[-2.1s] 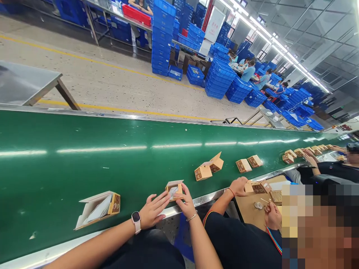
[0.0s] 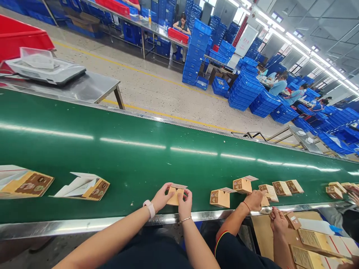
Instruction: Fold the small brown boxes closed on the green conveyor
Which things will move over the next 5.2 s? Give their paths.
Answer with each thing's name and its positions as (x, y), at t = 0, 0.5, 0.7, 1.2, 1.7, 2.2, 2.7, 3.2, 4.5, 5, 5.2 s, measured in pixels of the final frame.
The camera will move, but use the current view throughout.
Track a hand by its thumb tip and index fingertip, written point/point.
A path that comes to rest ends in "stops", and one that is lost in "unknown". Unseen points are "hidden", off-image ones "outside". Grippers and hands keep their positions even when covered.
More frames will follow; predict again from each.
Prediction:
small brown box: (176, 195) (171, 185) (171, 185) (171, 185) (171, 185) (171, 185) (171, 185) (171, 185) hidden hidden hidden
small brown box: (84, 187) (84, 187) (81, 177) (102, 178) (43, 165) (43, 165) (43, 165) (43, 165) (43, 165) (43, 165) hidden
small brown box: (22, 183) (22, 183) (22, 183) (22, 183) (22, 183) (74, 173) (169, 185) stops
small brown box: hidden outside outside outside outside outside outside outside (91, 172) (157, 185) (157, 185)
small brown box: hidden outside outside outside outside outside outside outside outside (72, 177) (72, 176)
left hand: (173, 192)/(173, 185) (123, 203)/(112, 200) (113, 200)/(103, 181) (136, 180)/(133, 175) (83, 205)/(82, 201) (107, 180)/(111, 177) (65, 189)/(59, 187) (79, 197)/(80, 170) (114, 185)/(117, 167) (116, 189)/(122, 169) (123, 191)/(133, 171)
right hand: (179, 192)/(182, 190) (142, 209)/(146, 194) (121, 198)/(123, 183) (147, 180)/(153, 180) (99, 203)/(107, 181) (120, 181)/(125, 179) (102, 199)/(109, 183) (102, 173)/(108, 173) (120, 170)/(128, 174) (125, 188)/(123, 176) (129, 188)/(123, 180)

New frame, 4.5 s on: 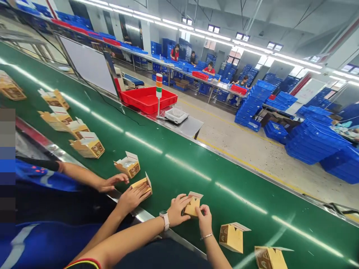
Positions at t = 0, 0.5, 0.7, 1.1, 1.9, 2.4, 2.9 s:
small brown box: (192, 205) (247, 251) stops
small brown box: (142, 187) (196, 212) (201, 213) (206, 220) (218, 224) (235, 233) (235, 233)
small brown box: (128, 165) (128, 165) (128, 165) (128, 165) (128, 165) (128, 165) (183, 207)
left hand: (186, 217)/(191, 199) (187, 224)/(195, 203) (193, 230)/(202, 209) (199, 233)/(202, 215) (212, 224)/(208, 217) (173, 264)/(167, 262) (184, 221)/(177, 206)
right hand: (196, 206)/(197, 211) (190, 225)/(191, 209) (194, 227)/(192, 215) (201, 222)/(202, 222) (210, 224)/(214, 223) outside outside

